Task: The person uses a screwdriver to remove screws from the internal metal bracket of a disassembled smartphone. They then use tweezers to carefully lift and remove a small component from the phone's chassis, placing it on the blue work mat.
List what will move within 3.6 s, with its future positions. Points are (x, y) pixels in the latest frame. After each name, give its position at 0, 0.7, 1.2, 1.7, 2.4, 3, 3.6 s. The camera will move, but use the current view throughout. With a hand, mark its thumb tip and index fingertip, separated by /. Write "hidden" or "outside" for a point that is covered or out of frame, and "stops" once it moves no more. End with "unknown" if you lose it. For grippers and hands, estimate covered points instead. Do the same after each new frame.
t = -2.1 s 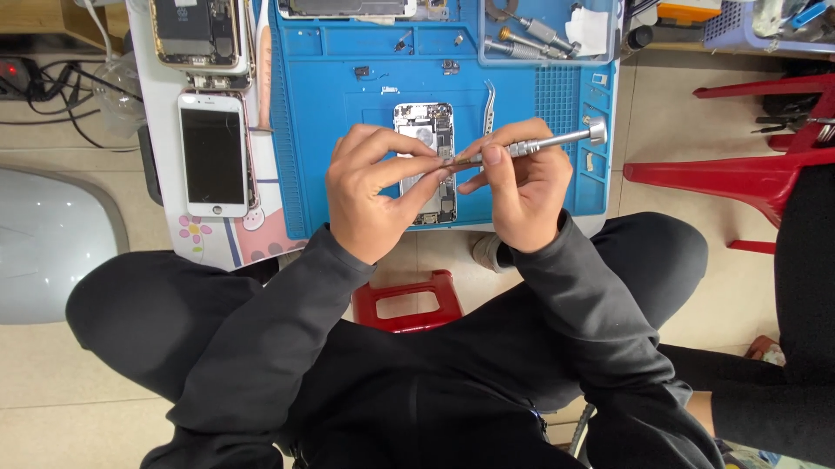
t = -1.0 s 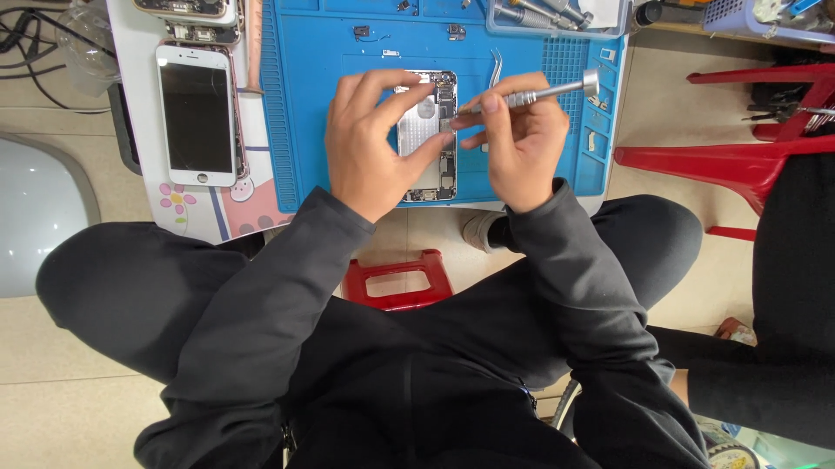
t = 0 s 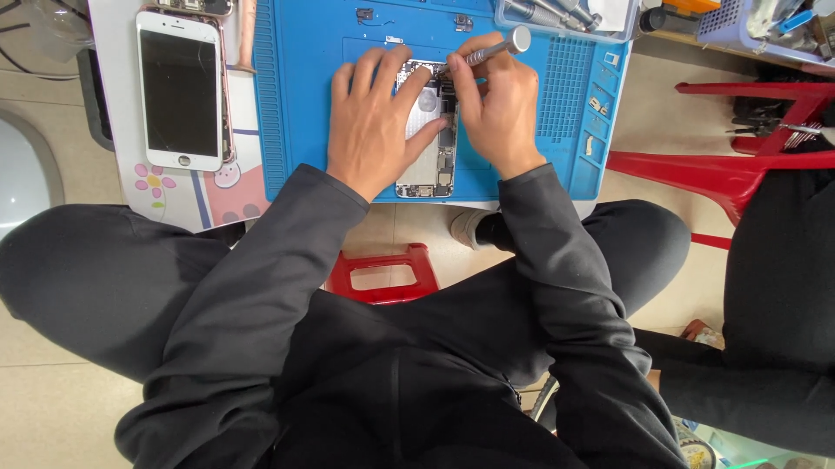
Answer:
silver precision screwdriver: (485, 53) (471, 56) (478, 45) (473, 47) (469, 40) (467, 41) (458, 40)
right hand: (455, 60)/(456, 62) (445, 60)/(449, 59) (447, 55)/(505, 6) (469, 41)/(477, 12) (466, 28)/(464, 2) (463, 33)/(458, 1) (452, 21)/(447, 14)

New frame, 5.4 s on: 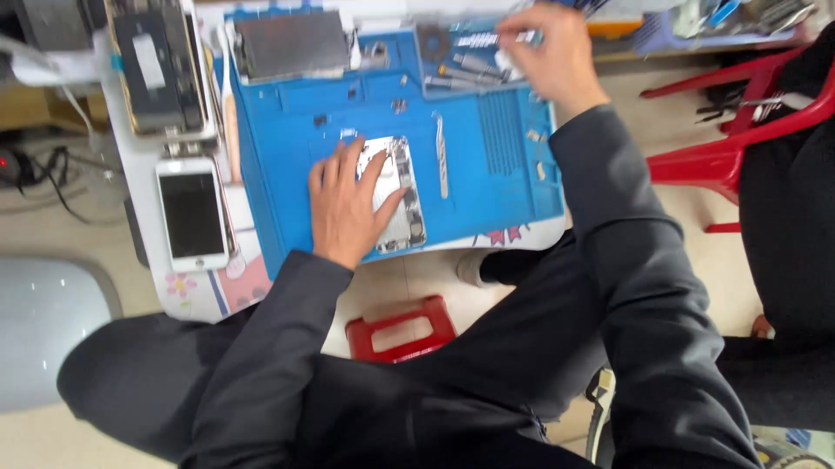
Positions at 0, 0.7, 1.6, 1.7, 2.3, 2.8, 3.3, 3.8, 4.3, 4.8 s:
left hand: (403, 184)/(379, 152) (368, 154)/(364, 154) (366, 154)/(360, 155) (366, 153)/(359, 155) (363, 151)/(358, 153) (366, 153)/(362, 152) (365, 152)/(367, 154) (364, 169)/(357, 159) (318, 150)/(308, 142) (321, 116)/(316, 119)
right hand: (500, 37)/(497, 31) (454, 125)/(455, 120) (438, 183)/(441, 163) (437, 183)/(439, 163) (437, 182)/(437, 162) (437, 181)/(437, 161) (437, 185)/(436, 162) (437, 181)/(436, 159) (436, 173)/(438, 160) (437, 174)/(437, 161)

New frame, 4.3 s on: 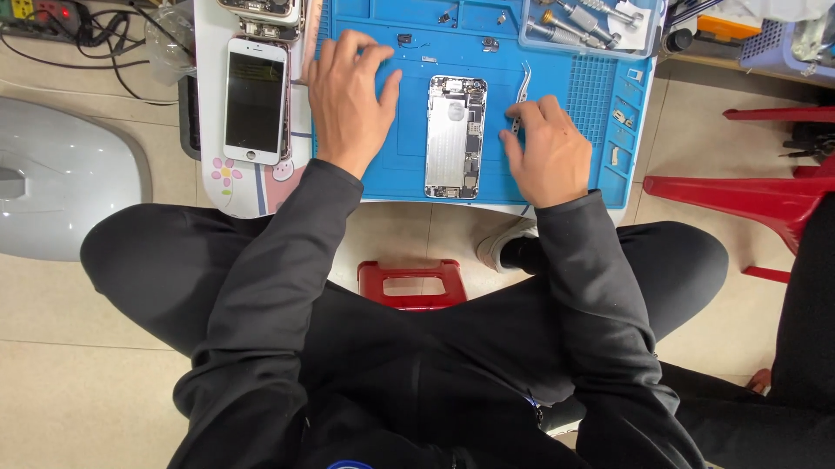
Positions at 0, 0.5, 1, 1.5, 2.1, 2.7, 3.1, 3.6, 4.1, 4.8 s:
small metal phone component: (404, 39) (406, 40) (405, 29) (403, 16) (460, 107) (434, 119) (447, 83) stops
left hand: (396, 70)/(389, 58) (410, 34)/(404, 36) (406, 34)/(402, 42) (401, 4)/(378, 23) (449, 106)/(458, 103) (432, 116)/(427, 109) (429, 117)/(422, 93) (433, 111)/(425, 85) (427, 111)/(432, 84) (425, 110)/(433, 79)
right hand: (506, 132)/(513, 117) (508, 133)/(512, 118) (507, 133)/(511, 118) (507, 133)/(511, 118) (468, 111)/(464, 99) (436, 119)/(437, 121) (452, 72)/(449, 73) (450, 76)/(443, 80) (447, 75)/(444, 77) (451, 73)/(449, 74)

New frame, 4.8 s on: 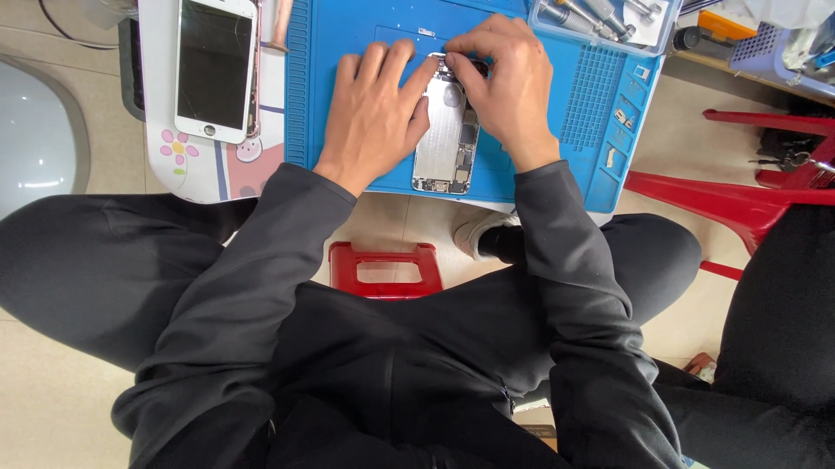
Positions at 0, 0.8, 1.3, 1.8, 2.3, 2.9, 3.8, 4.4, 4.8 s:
left hand: (419, 92)/(431, 56) (419, 93)/(431, 59) (422, 94)/(433, 55) (421, 94)/(434, 57) (419, 95)/(430, 57) (419, 91)/(430, 54) (421, 95)/(433, 57) (457, 60)/(422, 69) (458, 65)/(422, 68)
right hand: (452, 51)/(449, 51) (449, 51)/(446, 55) (455, 52)/(445, 56) (464, 65)/(464, 71) (452, 56)/(465, 64) (465, 67)/(470, 75) (465, 70)/(474, 75) stops

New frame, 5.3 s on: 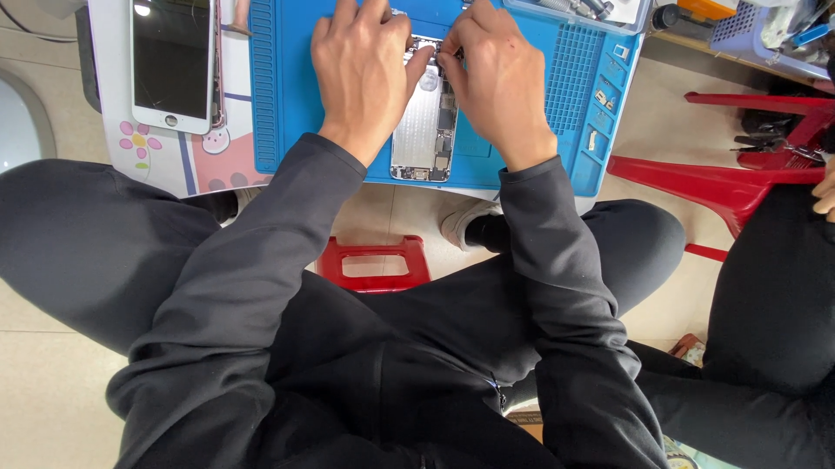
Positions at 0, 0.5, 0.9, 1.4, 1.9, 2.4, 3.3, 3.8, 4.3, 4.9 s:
left hand: (433, 47)/(396, 48) (438, 47)/(397, 44) (437, 44)/(397, 40) (435, 45)/(397, 41) (432, 45)/(399, 41) (412, 55)/(401, 46) (422, 78)/(428, 56) stops

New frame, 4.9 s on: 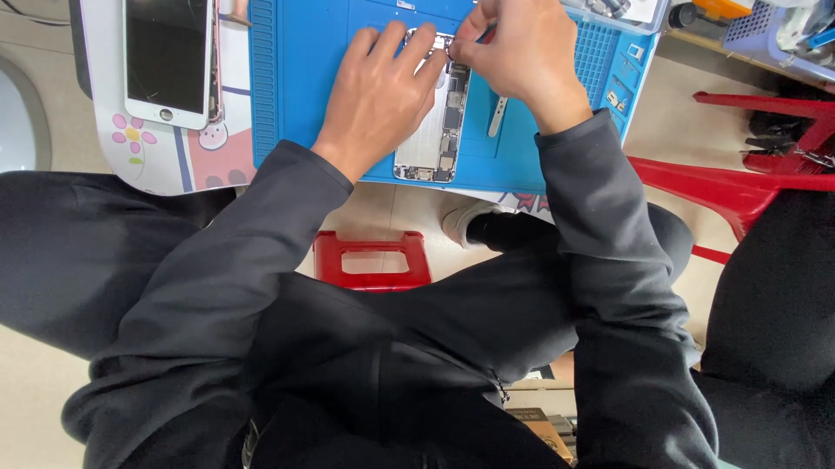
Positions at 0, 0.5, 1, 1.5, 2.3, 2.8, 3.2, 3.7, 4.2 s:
left hand: (428, 73)/(435, 50) (430, 75)/(437, 48) (419, 71)/(438, 49) (426, 72)/(444, 47) (426, 74)/(442, 59) (435, 72)/(446, 51) (432, 74)/(444, 48) (438, 58)/(437, 57) (437, 50)/(437, 51)
right hand: (453, 45)/(467, 44) (454, 42)/(469, 40) (478, 28)/(482, 29) (541, 82)/(534, 84) (494, 155)/(501, 136) (473, 134)/(487, 115) stops

